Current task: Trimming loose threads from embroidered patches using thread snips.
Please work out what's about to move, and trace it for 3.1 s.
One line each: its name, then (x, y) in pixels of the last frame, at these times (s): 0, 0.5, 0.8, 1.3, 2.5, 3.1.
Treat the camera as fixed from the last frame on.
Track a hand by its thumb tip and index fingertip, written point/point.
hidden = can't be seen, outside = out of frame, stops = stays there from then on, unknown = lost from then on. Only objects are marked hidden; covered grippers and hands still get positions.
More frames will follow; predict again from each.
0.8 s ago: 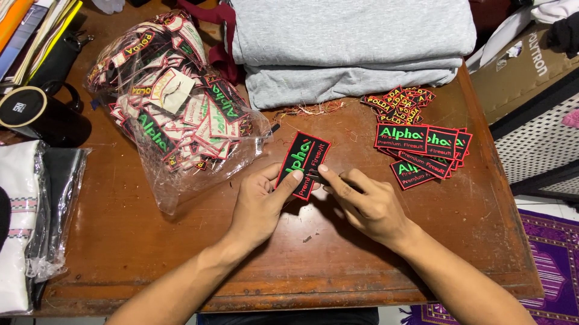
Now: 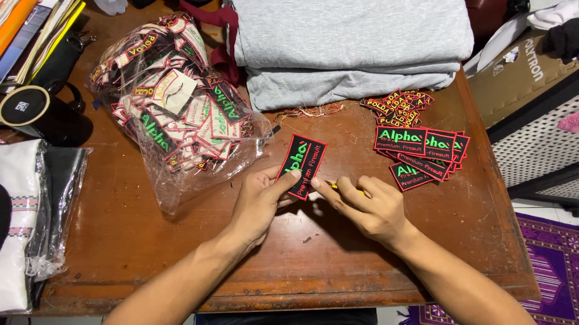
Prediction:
left hand: (301, 171)/(309, 167) (299, 170)/(310, 166) (299, 168)/(310, 169) (299, 171)/(310, 168) (291, 175)/(304, 183) (293, 170)/(298, 189)
right hand: (335, 199)/(318, 182) (334, 188)/(324, 174) (340, 186)/(328, 172) (338, 190)/(325, 178) (338, 195)/(320, 178) (330, 192)/(314, 175)

